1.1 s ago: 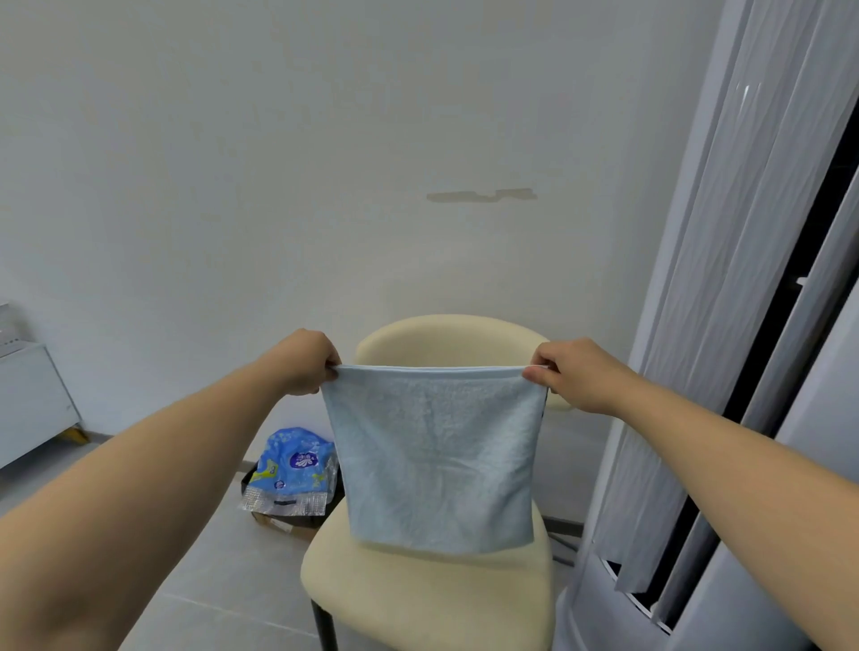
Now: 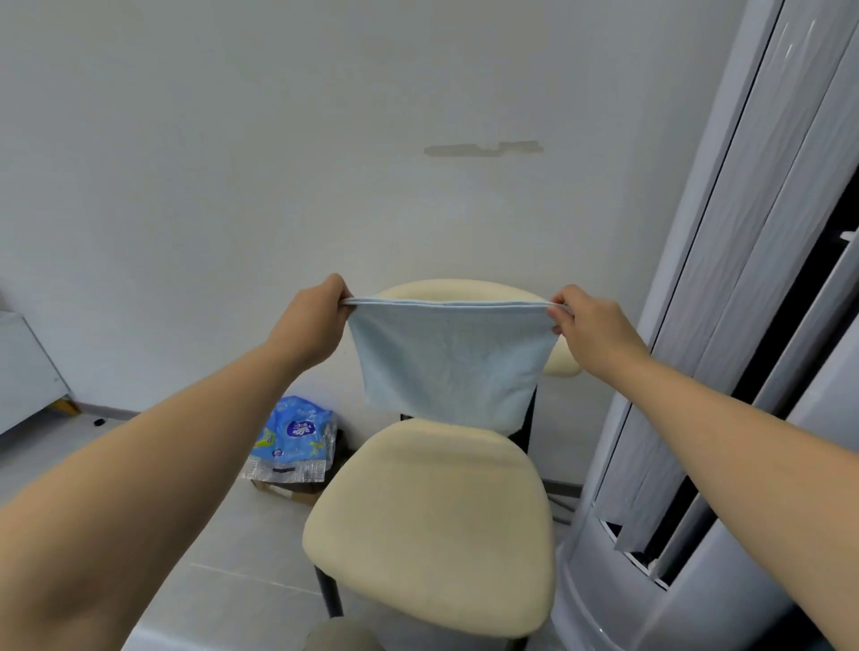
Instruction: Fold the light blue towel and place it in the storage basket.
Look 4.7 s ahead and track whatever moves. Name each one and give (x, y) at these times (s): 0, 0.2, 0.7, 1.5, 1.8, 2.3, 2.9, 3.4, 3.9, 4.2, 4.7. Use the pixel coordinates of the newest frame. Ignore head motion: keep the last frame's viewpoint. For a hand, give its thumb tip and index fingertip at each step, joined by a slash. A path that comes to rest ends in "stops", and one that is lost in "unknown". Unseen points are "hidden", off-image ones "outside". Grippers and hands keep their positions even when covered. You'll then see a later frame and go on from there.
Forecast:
light blue towel: (452, 360) (449, 424) (447, 552) (450, 515) (451, 519) (450, 518) (450, 518) (466, 522) (489, 526) (457, 532) (453, 523)
left hand: (344, 301)/(341, 306) (344, 411)/(340, 413) (329, 609)/(319, 610) (376, 465)/(366, 475) (377, 469)/(367, 475) (438, 496)/(431, 471) (441, 494)/(431, 466) (482, 511)/(466, 481) (504, 510)/(496, 484) (412, 501)/(416, 503) (411, 486)/(403, 514)
right hand: (554, 305)/(555, 315) (545, 407)/(549, 410) (548, 614)/(550, 618) (521, 462)/(524, 469) (515, 468)/(524, 475) (456, 494)/(465, 473) (517, 493)/(545, 495) (535, 501)/(553, 529) (514, 460)/(518, 477) (451, 481)/(458, 504) (416, 504)/(428, 537)

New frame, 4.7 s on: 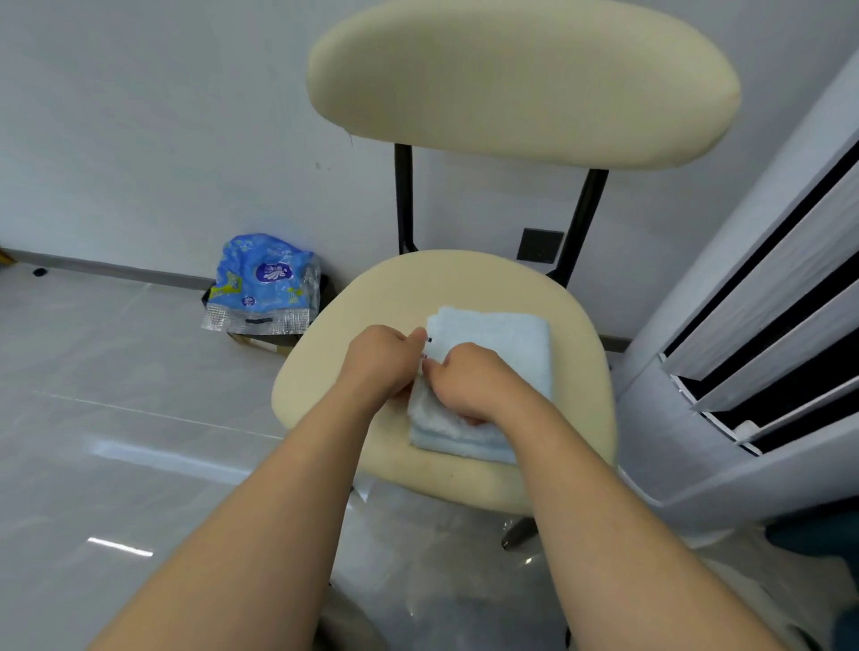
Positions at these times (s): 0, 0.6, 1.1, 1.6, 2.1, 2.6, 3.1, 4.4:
light blue towel: (483, 381) (483, 387) (489, 390) (454, 211) hidden outside outside outside
left hand: (422, 333)/(410, 370) (469, 362)/(467, 331) (443, 369)/(413, 366) (412, 236)/(428, 262) unknown
right hand: (430, 357)/(448, 399) (495, 349)/(521, 322) (541, 369)/(572, 378) (479, 125)/(512, 140) unknown

